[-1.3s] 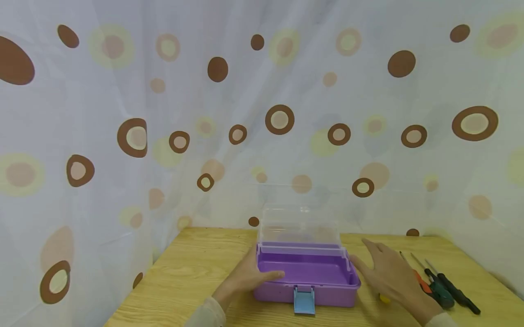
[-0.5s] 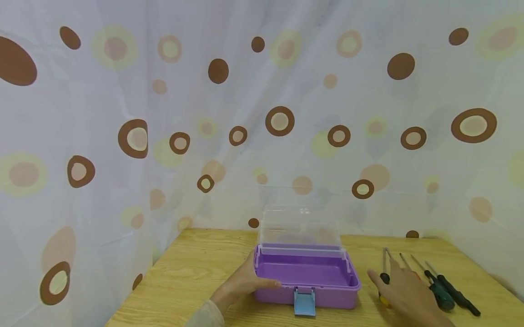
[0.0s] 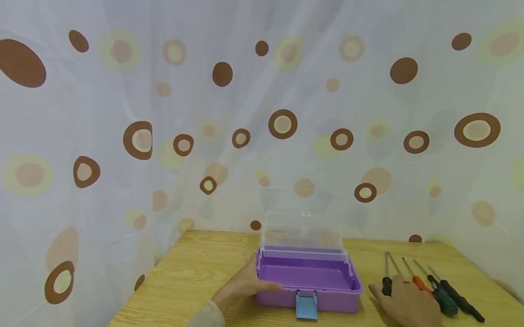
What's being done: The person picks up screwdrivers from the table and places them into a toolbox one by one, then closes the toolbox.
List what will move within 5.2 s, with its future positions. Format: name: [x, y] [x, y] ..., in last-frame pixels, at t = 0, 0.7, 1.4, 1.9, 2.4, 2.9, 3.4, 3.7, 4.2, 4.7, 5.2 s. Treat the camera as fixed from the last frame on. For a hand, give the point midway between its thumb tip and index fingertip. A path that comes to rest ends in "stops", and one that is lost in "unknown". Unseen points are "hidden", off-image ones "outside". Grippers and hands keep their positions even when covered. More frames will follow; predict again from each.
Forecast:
black and yellow screwdriver: [386, 280] [386, 280] [386, 277] [388, 276] [388, 273] [387, 270] [392, 262] [393, 257] [394, 248] [391, 242] [374, 243]
right hand: [382, 286] [389, 295] [393, 292] [394, 289] [394, 288] [393, 285] [400, 272] [403, 263] [407, 254] [407, 252] [397, 251]

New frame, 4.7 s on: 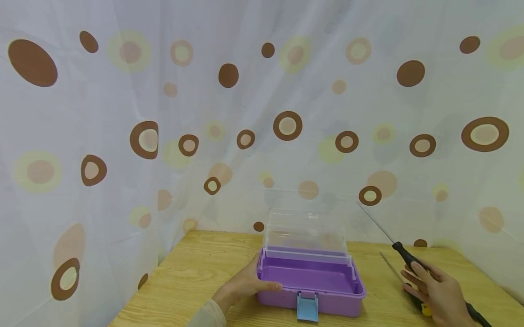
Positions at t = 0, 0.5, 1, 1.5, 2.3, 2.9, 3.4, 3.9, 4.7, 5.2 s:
black and yellow screwdriver: [397, 246] [379, 247] [370, 248] [357, 248] [341, 251] [328, 258] [322, 264] [315, 278] stops
right hand: [413, 256] [402, 255] [396, 252] [384, 251] [365, 248] [349, 250] [343, 253] [346, 246] [351, 244] [353, 244]

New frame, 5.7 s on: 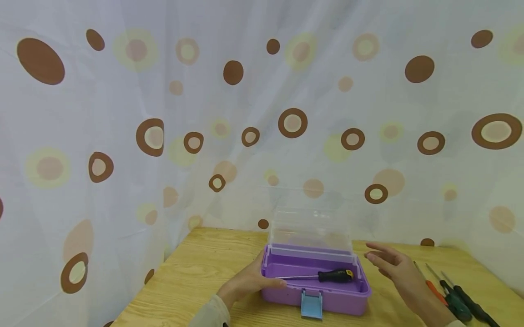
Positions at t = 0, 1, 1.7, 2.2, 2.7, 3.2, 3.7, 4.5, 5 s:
right hand: [368, 245] [384, 252] [402, 259] [408, 264] [409, 270] [413, 277] [417, 289] [414, 298] [416, 298]

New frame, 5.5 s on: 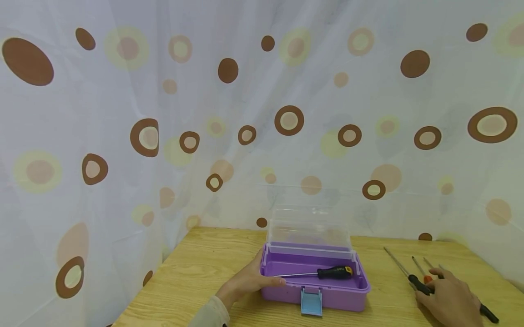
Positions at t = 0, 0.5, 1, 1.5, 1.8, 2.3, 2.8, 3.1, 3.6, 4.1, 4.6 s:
black and yellow screwdriver: [412, 278] [413, 272] [412, 266] [412, 262] [413, 261] [411, 257] [408, 249] [404, 248] [397, 250] [384, 250] [364, 252]
right hand: [419, 289] [420, 279] [422, 271] [426, 265] [428, 263] [429, 257] [422, 255] [423, 255] [417, 256] [403, 253] [381, 248]

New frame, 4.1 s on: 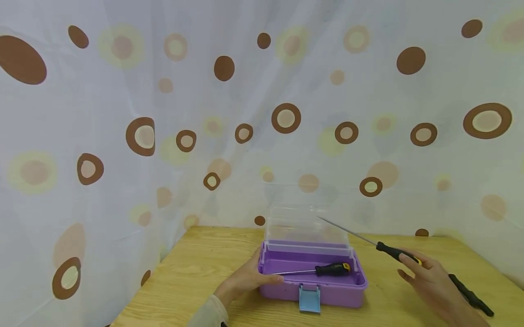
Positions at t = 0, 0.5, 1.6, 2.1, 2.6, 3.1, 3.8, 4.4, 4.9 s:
black and yellow screwdriver: [381, 246] [359, 249] [329, 257] [323, 259] [305, 281] stops
right hand: [399, 249] [378, 245] [349, 252] [344, 254] [343, 248] [347, 244] unknown

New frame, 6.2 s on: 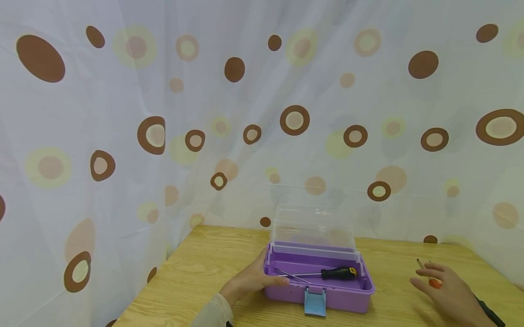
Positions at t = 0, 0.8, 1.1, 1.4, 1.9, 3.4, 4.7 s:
orange and black screwdriver: [436, 283] [436, 283] [436, 283] [437, 285] [438, 286] [438, 278] [427, 262]
right hand: [413, 269] [436, 285] [435, 288] [438, 296] [439, 299] [446, 289] [438, 267]

